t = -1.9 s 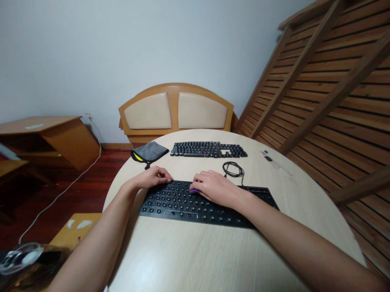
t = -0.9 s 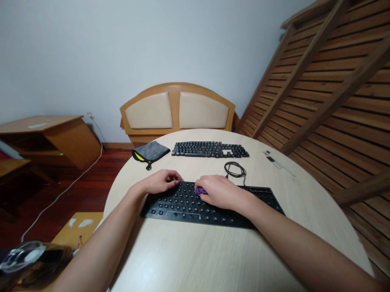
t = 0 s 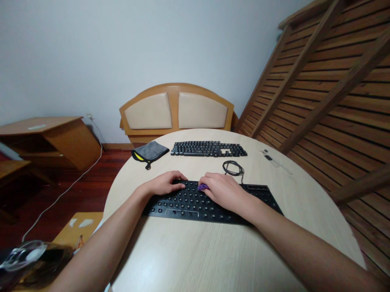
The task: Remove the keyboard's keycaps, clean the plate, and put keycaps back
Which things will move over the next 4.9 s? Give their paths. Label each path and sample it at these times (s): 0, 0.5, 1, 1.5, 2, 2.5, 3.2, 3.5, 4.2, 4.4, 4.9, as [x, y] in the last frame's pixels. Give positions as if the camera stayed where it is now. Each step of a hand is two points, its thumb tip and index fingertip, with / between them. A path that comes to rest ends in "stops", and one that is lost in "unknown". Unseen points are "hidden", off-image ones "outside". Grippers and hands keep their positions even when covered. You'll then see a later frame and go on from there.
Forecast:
purple cleaning cloth: [202, 187] [215, 180] [196, 182] [202, 182] [209, 183] [215, 184] [230, 194] [229, 196] [195, 220] [195, 222] [237, 232]
right hand: [205, 189]/[203, 189] [217, 181]/[214, 181] [198, 178]/[196, 182] [194, 182]/[193, 183] [196, 176]/[195, 178] [220, 184]/[213, 186] [232, 196]/[227, 195] [232, 198]/[228, 197] [197, 218]/[195, 219] [198, 221]/[197, 222] [243, 232]/[237, 235]

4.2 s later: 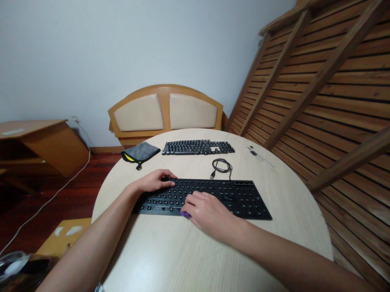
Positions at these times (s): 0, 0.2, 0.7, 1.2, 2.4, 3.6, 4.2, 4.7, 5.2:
purple cleaning cloth: [186, 214] [186, 216] [225, 222] [236, 181] [230, 182] [229, 212] [279, 227] [254, 186] [263, 190]
left hand: [175, 185]/[177, 181] [175, 185]/[176, 181] [175, 185]/[177, 181] [179, 185]/[179, 180] [202, 225]/[205, 182] [201, 225]/[205, 185] unknown
right hand: [188, 212]/[186, 214] [189, 215]/[188, 217] [231, 222]/[225, 225] [239, 182]/[234, 181] [236, 181]/[233, 185] [237, 227]/[230, 227] [275, 223]/[267, 225] [259, 189]/[248, 188] [268, 190]/[258, 192]

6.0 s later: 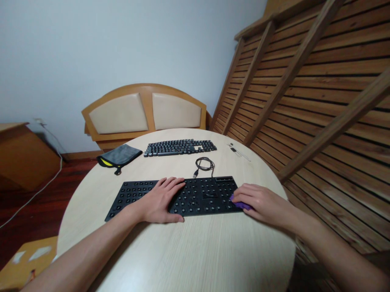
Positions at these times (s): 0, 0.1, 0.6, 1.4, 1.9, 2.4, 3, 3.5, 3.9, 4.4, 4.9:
purple cleaning cloth: [240, 204] [240, 206] [242, 197] [219, 198] [219, 201] [211, 188] [193, 183] [226, 182] [230, 185] [221, 185] [233, 193]
right hand: [242, 203]/[232, 204] [241, 206]/[232, 206] [244, 200]/[240, 202] [223, 199]/[218, 202] [223, 198]/[222, 202] [213, 190]/[210, 192] [200, 181]/[194, 183] [234, 182]/[226, 186] [235, 187]/[228, 189] [227, 189]/[219, 188] [231, 197]/[226, 197]

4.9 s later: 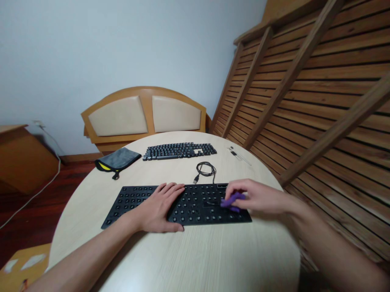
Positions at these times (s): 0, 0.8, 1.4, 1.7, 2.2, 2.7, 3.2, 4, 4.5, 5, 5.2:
black keyboard base with cable: [180, 204] [180, 204] [181, 204] [181, 205] [182, 205] [191, 205] [206, 193] [201, 187] stops
purple cleaning cloth: [233, 200] [252, 150] [247, 155] stops
left hand: [182, 233]/[188, 189] [182, 235]/[188, 188] [182, 235]/[187, 188] [182, 235]/[188, 188] [182, 235]/[188, 189] [196, 234]/[198, 189] [218, 217]/[211, 179] [193, 205]/[189, 175] [147, 162]/[147, 159] [144, 165]/[146, 158] [143, 164]/[145, 158]
right hand: [232, 205]/[226, 204] [251, 153]/[251, 147] [250, 158]/[246, 151] [249, 156]/[246, 152] [246, 157]/[244, 157] [214, 169]/[210, 162] [215, 172]/[217, 165] [214, 168]/[222, 161] [192, 180]/[192, 170] [199, 177]/[197, 170] [198, 178]/[196, 172]

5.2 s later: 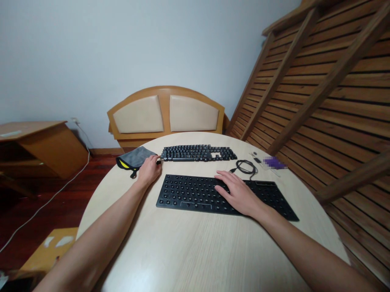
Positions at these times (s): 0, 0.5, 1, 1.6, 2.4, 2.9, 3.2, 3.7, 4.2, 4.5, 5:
black keycap: [158, 160] [165, 169] [190, 194] [195, 197] [159, 197] [161, 199] stops
left hand: [159, 165]/[161, 158] [168, 169]/[168, 168] [196, 192]/[190, 191] [193, 197]/[194, 194] [160, 199]/[159, 199] [161, 201]/[160, 200] [162, 201]/[160, 200] [162, 203]/[159, 201] [160, 202]/[161, 200] stops
right hand: [216, 186]/[214, 178] [215, 187]/[212, 180] [193, 200]/[193, 196] [196, 202]/[198, 196] [197, 210]/[192, 195] stops

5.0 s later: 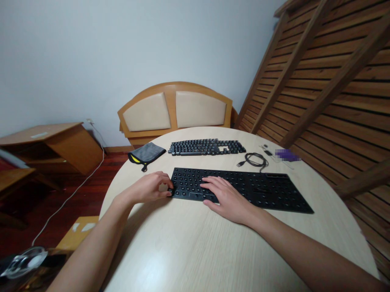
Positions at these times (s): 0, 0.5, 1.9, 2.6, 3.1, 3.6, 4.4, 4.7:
black keycap: [173, 154] [173, 154] [173, 154] [173, 154] [173, 153] [171, 163] [179, 188] [179, 189]
left hand: [170, 193]/[172, 192] [171, 192]/[173, 191] [170, 193]/[173, 193] [172, 163]/[171, 159] [174, 157]/[174, 153] [172, 164]/[172, 163] [178, 189]/[181, 189] [177, 190]/[181, 190]

